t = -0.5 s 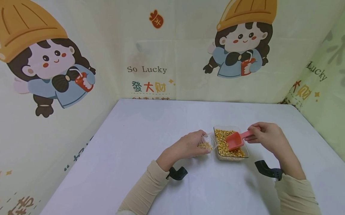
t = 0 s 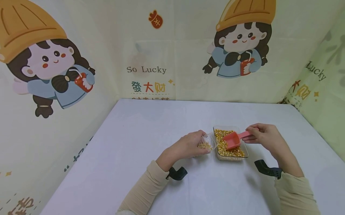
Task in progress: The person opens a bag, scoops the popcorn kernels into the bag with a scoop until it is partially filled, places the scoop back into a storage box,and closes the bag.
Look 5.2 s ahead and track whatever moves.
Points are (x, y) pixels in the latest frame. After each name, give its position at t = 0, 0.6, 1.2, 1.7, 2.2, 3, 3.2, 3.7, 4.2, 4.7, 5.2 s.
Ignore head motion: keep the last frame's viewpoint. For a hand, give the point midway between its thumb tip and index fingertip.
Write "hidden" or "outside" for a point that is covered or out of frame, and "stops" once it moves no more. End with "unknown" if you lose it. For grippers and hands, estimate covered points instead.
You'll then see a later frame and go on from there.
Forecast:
pink plastic scoop: (234, 140) (232, 138) (232, 140) (231, 139) (233, 139) (235, 138) (235, 138) (235, 137) (236, 135) (235, 134) (232, 133)
right hand: (248, 129) (247, 128) (245, 130) (245, 130) (248, 130) (251, 131) (251, 131) (252, 131) (255, 128) (254, 126) (250, 124)

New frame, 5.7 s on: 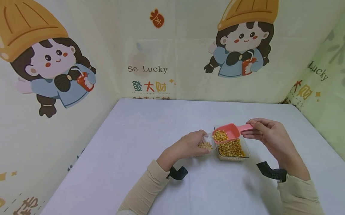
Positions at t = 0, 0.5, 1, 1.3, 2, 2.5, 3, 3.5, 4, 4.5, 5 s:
pink plastic scoop: (231, 132) (228, 133) (226, 132) (226, 132) (224, 132) (225, 132) (233, 128) (238, 128) (240, 131) (239, 135) (238, 138)
left hand: (209, 145) (209, 145) (209, 144) (209, 143) (209, 143) (209, 143) (207, 140) (206, 138) (206, 135) stops
right hand: (250, 123) (247, 123) (245, 122) (245, 122) (242, 123) (243, 123) (254, 119) (257, 121) (256, 122) (253, 125) (251, 128)

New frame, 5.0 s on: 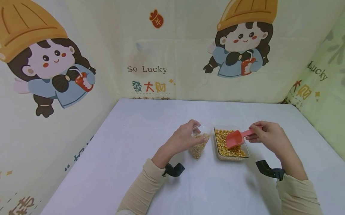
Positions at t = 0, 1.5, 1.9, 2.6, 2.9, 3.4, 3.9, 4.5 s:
pink plastic scoop: (237, 139) (238, 139) (251, 133) stops
clear zip bag with popcorn kernels: (198, 144) (197, 142) (197, 142) (197, 143) (197, 141) (197, 138) (204, 138) (205, 139)
left hand: (204, 133) (194, 124) (196, 126) (196, 128) (197, 126) (194, 124) (193, 128) (197, 131)
right hand: (251, 128) (249, 123) (241, 124) (219, 134) (209, 142) (212, 141) (218, 132) (219, 133)

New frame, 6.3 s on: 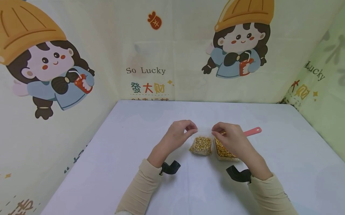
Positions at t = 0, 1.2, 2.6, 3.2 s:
left hand: (197, 132) (199, 133) (203, 134) (204, 136)
right hand: (213, 134) (212, 135) (206, 137) (206, 137)

